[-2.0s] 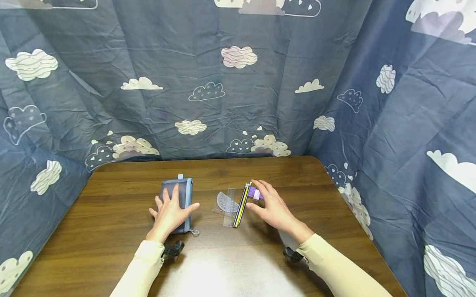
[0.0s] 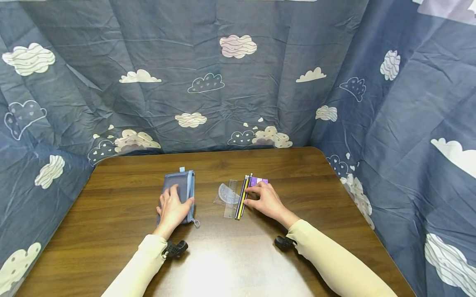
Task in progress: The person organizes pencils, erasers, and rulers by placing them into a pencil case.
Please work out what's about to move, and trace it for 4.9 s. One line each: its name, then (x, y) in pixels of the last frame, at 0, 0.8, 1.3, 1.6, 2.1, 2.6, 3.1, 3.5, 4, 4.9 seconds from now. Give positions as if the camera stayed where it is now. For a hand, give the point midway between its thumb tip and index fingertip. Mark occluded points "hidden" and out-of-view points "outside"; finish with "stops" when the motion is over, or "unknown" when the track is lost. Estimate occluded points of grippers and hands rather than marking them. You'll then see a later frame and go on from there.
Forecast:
blue mesh pencil case: (179, 195) (180, 195) (179, 195) (180, 195) (181, 195) (181, 194) (185, 194) (189, 193) (193, 196) (196, 197)
blue pencil: (245, 198) (248, 197) (250, 196) (251, 197) (247, 194) (248, 198) (248, 197) (246, 197) (243, 195) (235, 194)
left hand: (193, 190) (190, 189) (190, 190) (191, 190) (191, 190) (193, 192) (194, 196) (195, 195) (198, 195) (201, 195)

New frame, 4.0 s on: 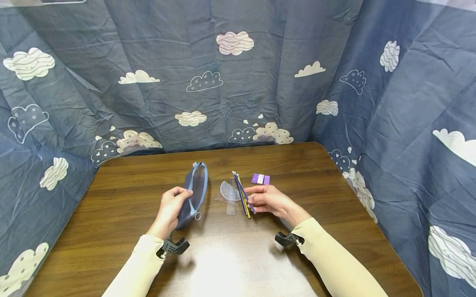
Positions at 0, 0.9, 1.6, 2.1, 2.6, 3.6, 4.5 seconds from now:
blue mesh pencil case: (193, 194) (197, 195) (199, 195) (199, 195) (200, 195) (204, 195) (204, 195)
blue pencil: (244, 192) (235, 191) (229, 190) (220, 189) (215, 188) (212, 186) hidden
right hand: (254, 195) (247, 193) (239, 191) (231, 190) (226, 189) (221, 187) (218, 187)

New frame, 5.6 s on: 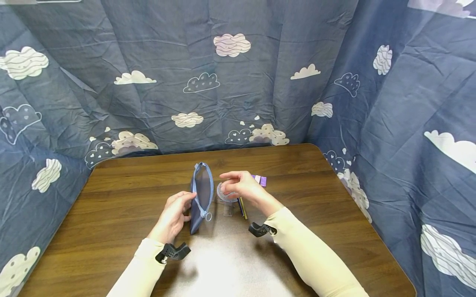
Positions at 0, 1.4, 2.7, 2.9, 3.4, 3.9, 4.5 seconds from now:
yellow pencil: (243, 205) (243, 205) (243, 193) (243, 191) (247, 193) (244, 193) (243, 188)
right hand: (229, 183) (248, 193) (252, 197) (253, 198) (253, 202) (252, 202) (250, 195)

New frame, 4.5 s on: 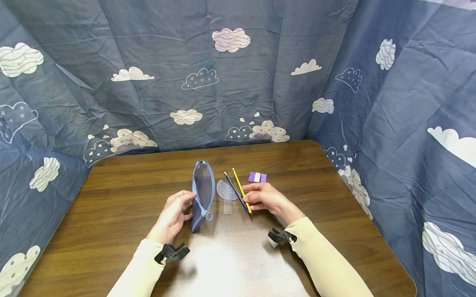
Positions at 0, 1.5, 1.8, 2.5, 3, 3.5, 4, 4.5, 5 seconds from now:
yellow pencil: (242, 191) (240, 192) (240, 191) (237, 189) (234, 188) (230, 189) (224, 188) (219, 187) (215, 186)
right hand: (250, 193) (248, 193) (247, 193) (245, 191) (242, 190) (238, 191) (233, 190) (227, 189) (224, 188)

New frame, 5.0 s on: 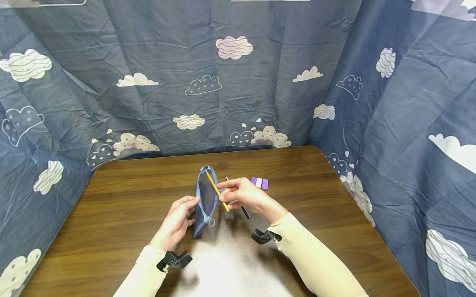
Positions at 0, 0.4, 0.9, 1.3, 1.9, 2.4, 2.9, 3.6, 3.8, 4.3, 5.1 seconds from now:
right hand: (225, 192) (223, 192) (221, 191) (220, 191) (220, 192) (222, 190) (229, 189) (237, 187) (240, 188) (243, 191) (246, 196)

